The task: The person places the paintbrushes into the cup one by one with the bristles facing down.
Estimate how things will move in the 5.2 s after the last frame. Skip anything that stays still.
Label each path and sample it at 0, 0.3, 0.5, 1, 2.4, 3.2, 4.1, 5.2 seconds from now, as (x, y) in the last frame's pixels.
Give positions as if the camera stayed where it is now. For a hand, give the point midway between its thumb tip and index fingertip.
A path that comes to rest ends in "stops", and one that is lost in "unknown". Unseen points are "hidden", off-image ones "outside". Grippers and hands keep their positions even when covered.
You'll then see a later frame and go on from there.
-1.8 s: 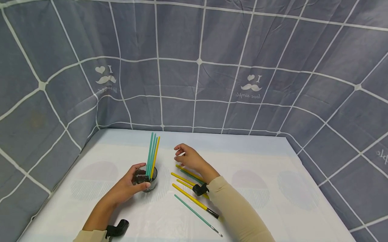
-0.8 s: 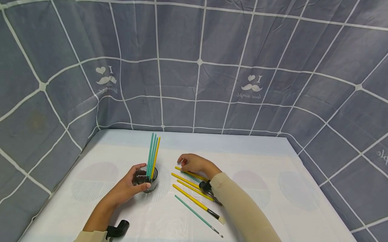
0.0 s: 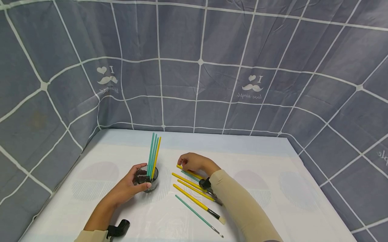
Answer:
yellow flat paintbrush: (196, 176) (196, 176) (197, 176) (198, 173) (173, 155) (161, 152) (158, 160) (158, 160)
right hand: (178, 168) (178, 167) (179, 166) (180, 160) (173, 128) (166, 131) (166, 141) (179, 168)

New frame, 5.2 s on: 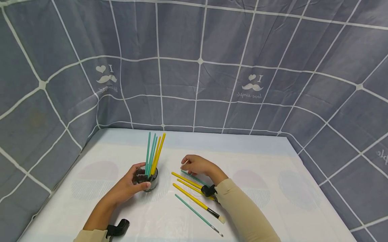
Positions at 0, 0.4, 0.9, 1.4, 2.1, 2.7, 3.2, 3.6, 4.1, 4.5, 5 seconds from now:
thin teal paintbrush: (199, 181) (199, 181) (200, 182) (201, 181) (202, 175) (200, 168) (184, 164) (173, 155) (165, 152) (159, 164) (158, 164)
right hand: (179, 167) (181, 173) (184, 174) (184, 172) (186, 158) (187, 148) (180, 140) (177, 132) (172, 132) (163, 143) (163, 146)

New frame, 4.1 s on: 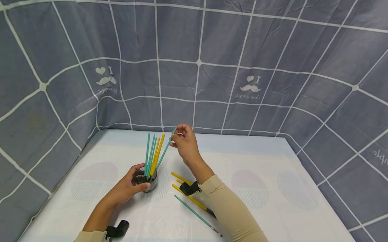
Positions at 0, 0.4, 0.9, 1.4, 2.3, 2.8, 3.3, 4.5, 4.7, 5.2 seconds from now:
thin teal paintbrush: (164, 153) (158, 164) stops
medium yellow paintbrush: (189, 183) (189, 183) (189, 183) (189, 183) (189, 183) (197, 187) (197, 186) (189, 177) (185, 176) (179, 169)
right hand: (171, 133) (162, 144) (162, 146) (169, 159) (175, 177) (175, 179) (175, 178) (174, 155) (173, 151) (173, 142)

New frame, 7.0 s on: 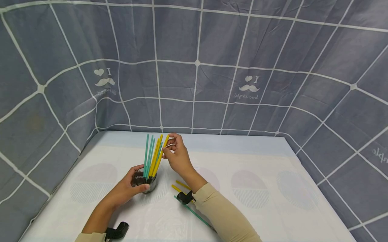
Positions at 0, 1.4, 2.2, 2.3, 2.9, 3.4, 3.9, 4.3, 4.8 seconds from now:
slim yellow paintbrush: (187, 188) (187, 188) (187, 188) (187, 188) (198, 193) (197, 192) (198, 191) (197, 187) (192, 179)
right hand: (162, 142) (174, 173) (177, 180) (177, 181) (177, 185) (177, 185) (179, 180) (179, 173) (175, 159)

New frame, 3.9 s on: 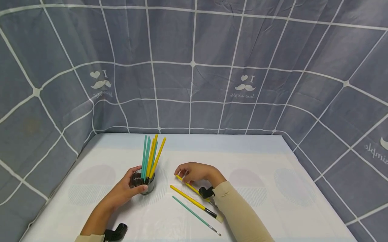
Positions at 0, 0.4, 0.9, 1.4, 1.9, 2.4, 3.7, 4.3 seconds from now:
slim yellow paintbrush: (195, 190) (193, 187) (188, 179) (172, 167) (165, 153) (158, 159) (155, 167) (155, 167)
right hand: (177, 181) (177, 173) (173, 159) (169, 141) (172, 131) (164, 138) (165, 151) (173, 168)

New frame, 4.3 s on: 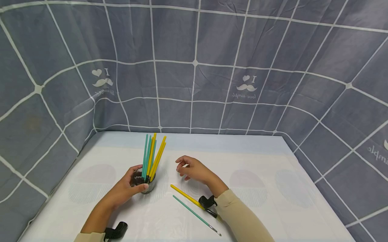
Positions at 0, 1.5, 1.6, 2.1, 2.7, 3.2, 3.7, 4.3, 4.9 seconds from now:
large yellow flat paintbrush: (196, 202) (196, 202) (196, 202) (196, 202) (195, 205) (196, 206) (198, 206) (196, 202) (186, 184)
right hand: (174, 167) (173, 184) (172, 185) (172, 189) (172, 191) (174, 191) (176, 189) (175, 180) (174, 157)

